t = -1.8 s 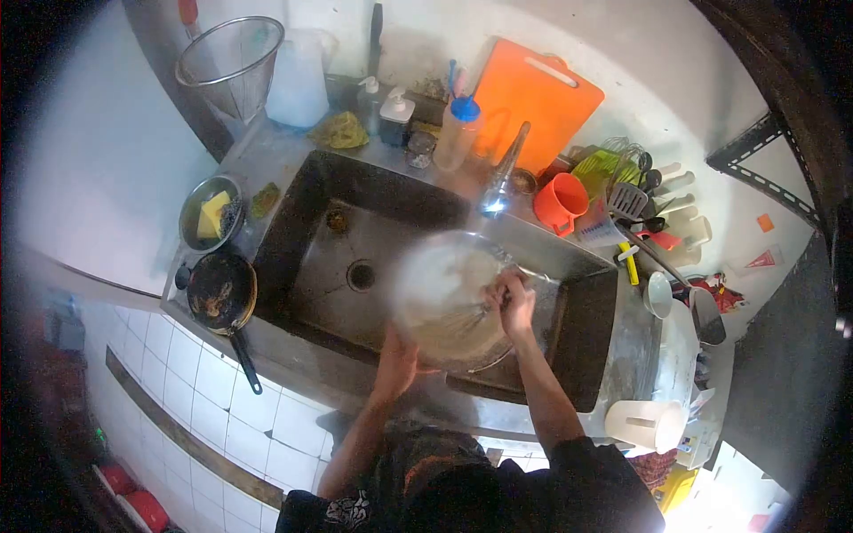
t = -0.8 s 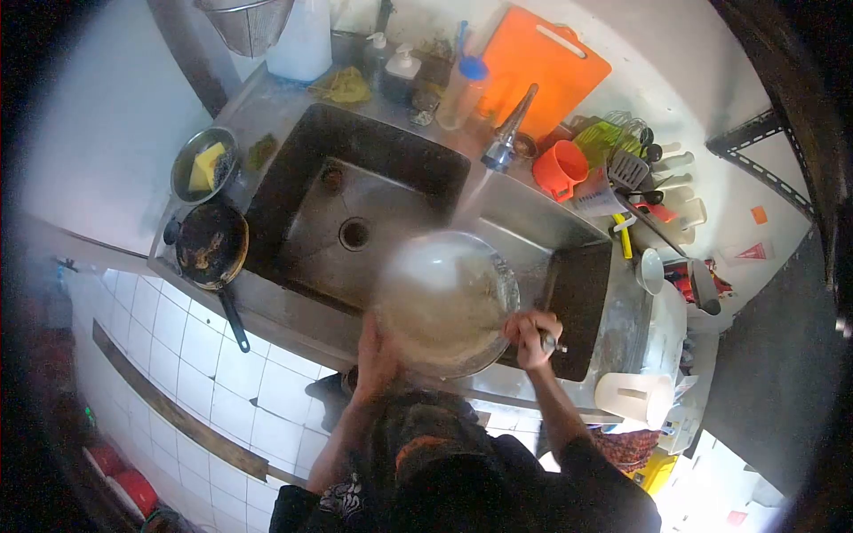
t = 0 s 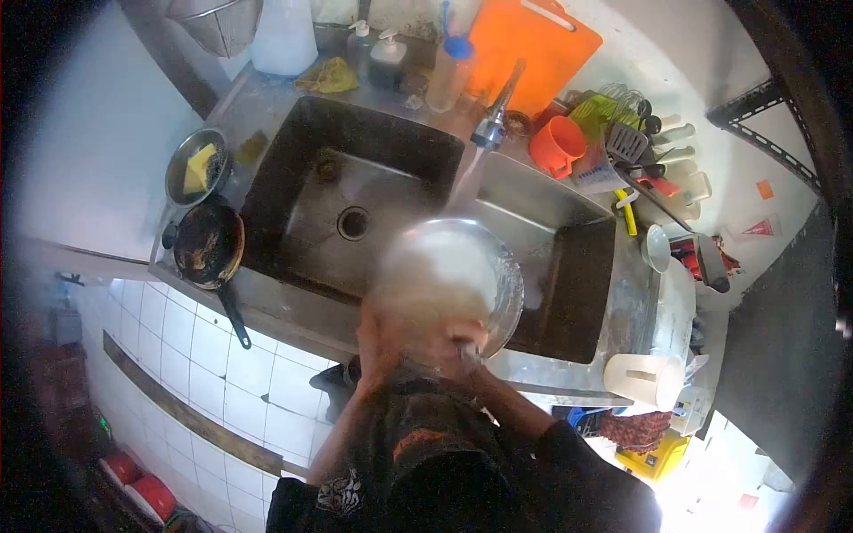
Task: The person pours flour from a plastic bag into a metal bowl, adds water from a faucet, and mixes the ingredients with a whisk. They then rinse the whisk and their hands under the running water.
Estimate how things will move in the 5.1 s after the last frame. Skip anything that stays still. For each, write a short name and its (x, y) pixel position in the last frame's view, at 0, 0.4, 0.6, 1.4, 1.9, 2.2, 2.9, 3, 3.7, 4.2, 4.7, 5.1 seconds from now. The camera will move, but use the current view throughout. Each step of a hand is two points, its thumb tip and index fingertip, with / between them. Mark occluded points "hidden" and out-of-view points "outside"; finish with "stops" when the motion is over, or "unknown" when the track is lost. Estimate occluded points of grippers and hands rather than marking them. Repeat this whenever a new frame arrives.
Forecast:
metal wire whisk: (452, 340) (465, 358) (421, 340) (491, 264) (485, 267) (473, 261) (432, 261) (443, 257) (502, 330) (507, 327) (512, 344) (493, 352)
right hand: (453, 321)/(458, 322) (444, 367)/(443, 368) (415, 340)/(416, 335) (504, 238)/(502, 243) (503, 231)/(502, 247) (474, 236)/(473, 236) (424, 244)/(425, 243) (417, 237)/(419, 232) (503, 328)/(508, 329) (525, 313)/(527, 328) (524, 352)/(526, 360) (502, 361)/(504, 366)

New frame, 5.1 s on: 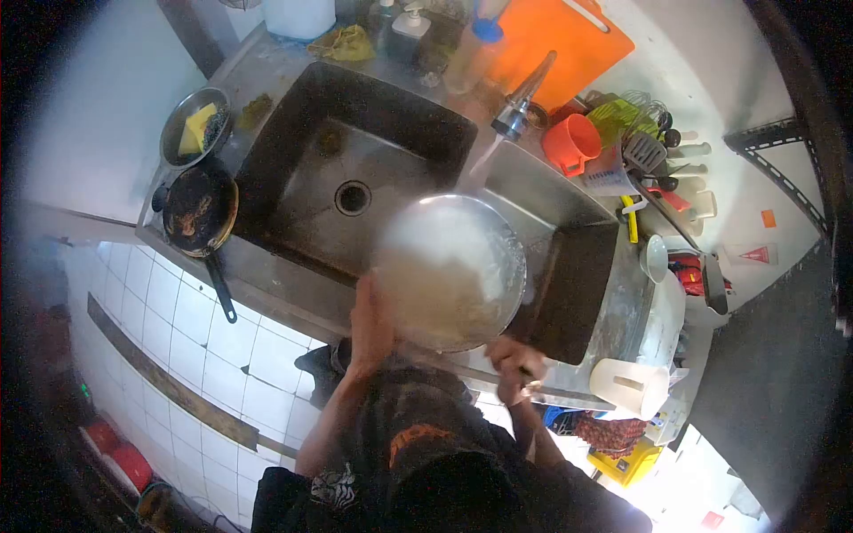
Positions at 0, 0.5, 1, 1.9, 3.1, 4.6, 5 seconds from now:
metal wire whisk: (493, 349) (460, 355) (442, 318) (486, 283) (490, 230) (460, 342) (467, 334)
right hand: (502, 359)/(502, 363) (460, 353)/(470, 362) (420, 312)/(428, 315) (495, 245)/(495, 260) (498, 213)/(497, 220) (460, 332)/(455, 321) (471, 323)/(467, 317)

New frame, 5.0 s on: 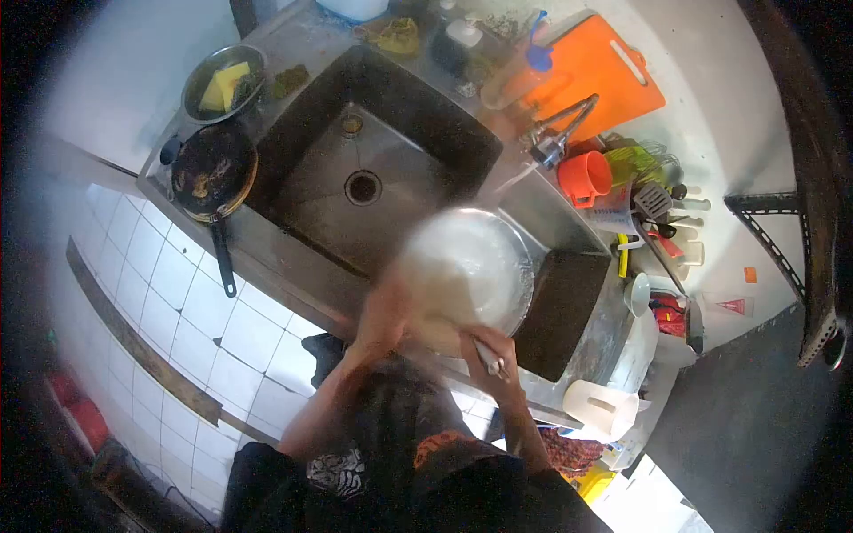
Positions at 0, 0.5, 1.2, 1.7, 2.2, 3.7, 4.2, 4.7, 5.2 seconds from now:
large metal mixing bowl: (464, 277) (463, 281) (479, 254) (484, 237) (484, 238) (461, 261) (445, 287) stops
metal wire whisk: (473, 341) (484, 327) (495, 298) (502, 264) (509, 255) (511, 281) (478, 320) (473, 316) (471, 305)
left hand: (410, 283)/(402, 255) (412, 282)/(405, 254) (427, 250)/(421, 225) (432, 239)/(427, 213) (434, 238)/(426, 211) (412, 281)/(401, 244) (394, 312)/(375, 274) (384, 313)/(371, 286) (387, 314)/(371, 282)
right hand: (478, 331)/(475, 325) (482, 329)/(479, 319) (496, 295)/(494, 285) (513, 263)/(505, 258) (516, 259)/(510, 253) (513, 280)/(507, 273) (493, 308)/(486, 301) (478, 305)/(471, 303) (477, 303)/(471, 297)

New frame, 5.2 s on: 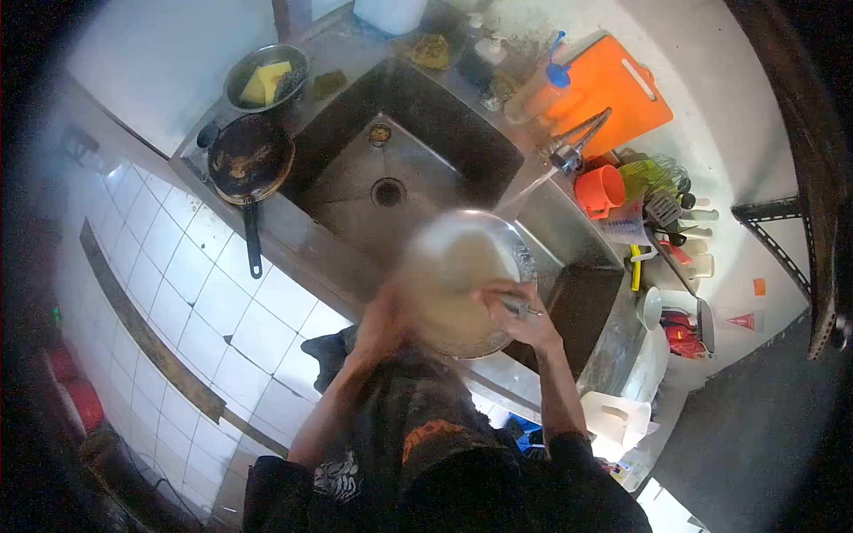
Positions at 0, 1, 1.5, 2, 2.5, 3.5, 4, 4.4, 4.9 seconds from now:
metal wire whisk: (494, 297) (522, 299) (506, 323) (497, 314) (497, 303) (496, 296) (500, 287) (501, 279) (497, 285)
right hand: (500, 295)/(494, 289) (529, 303)/(521, 293) (537, 314)/(522, 313) (501, 312)/(496, 298) (502, 298)/(498, 286) (499, 292)/(492, 287) (497, 285)/(491, 281) (501, 281)/(492, 274) (498, 284)/(491, 281)

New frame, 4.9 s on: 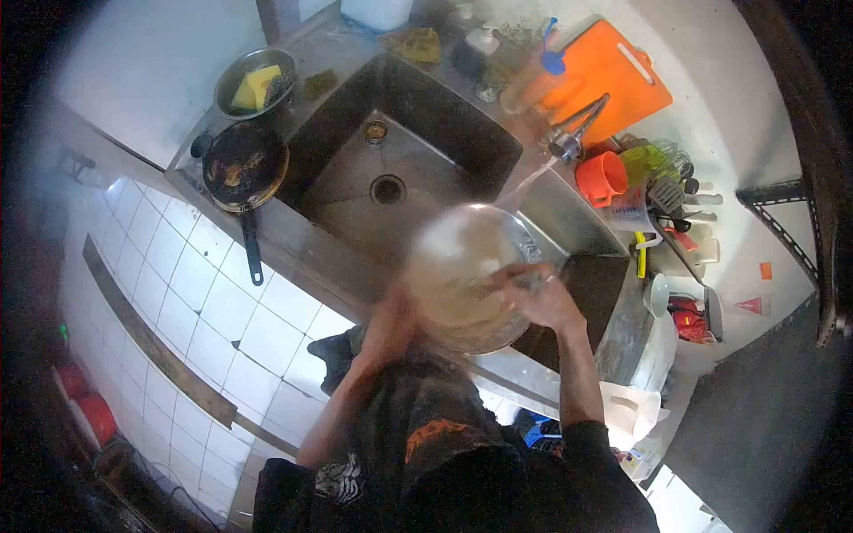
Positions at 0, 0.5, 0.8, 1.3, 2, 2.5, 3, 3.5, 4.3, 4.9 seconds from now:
metal wire whisk: (500, 281) (499, 294) (503, 287) (496, 291) (537, 302) (514, 285) (495, 328) (502, 311) (512, 288) (529, 286)
right hand: (501, 279)/(494, 277) (505, 290)/(498, 283) (502, 288)/(495, 282) (500, 291)/(491, 281) (544, 310)/(538, 299) (515, 286)/(509, 276) (502, 317)/(498, 307) (507, 312)/(503, 297) (512, 291)/(509, 281) (529, 291)/(526, 281)

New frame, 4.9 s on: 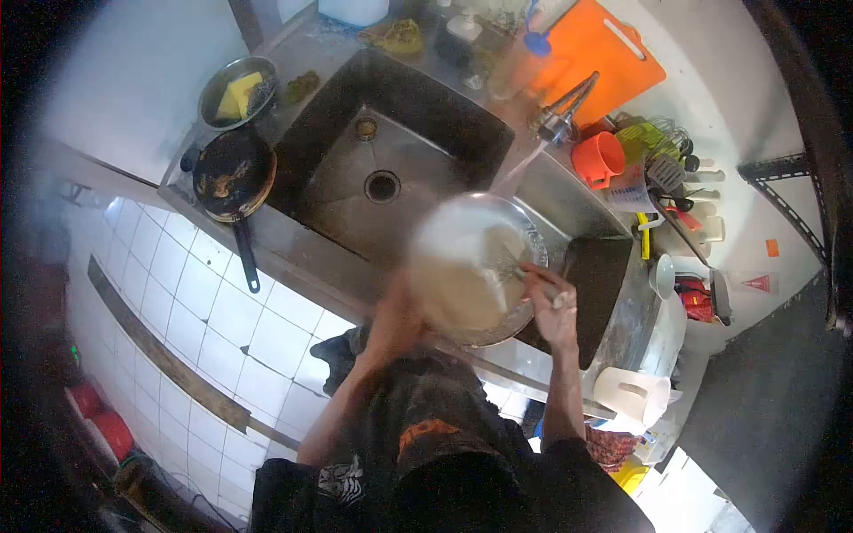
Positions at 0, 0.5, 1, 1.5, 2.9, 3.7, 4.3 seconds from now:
metal wire whisk: (526, 276) (526, 279) (514, 285) (513, 301) (503, 278) (502, 283) (469, 305)
left hand: (425, 297)/(403, 264) (425, 296)/(406, 259) (427, 297)/(412, 258) (425, 294)/(408, 258) (406, 299)/(396, 273) (414, 290)/(403, 264) (417, 293)/(410, 264)
right hand: (525, 282)/(522, 271) (517, 287)/(510, 276) (520, 294)/(511, 282) (517, 292)/(509, 284) (550, 135)/(553, 134) (539, 293)/(552, 286) (490, 315)/(491, 290)

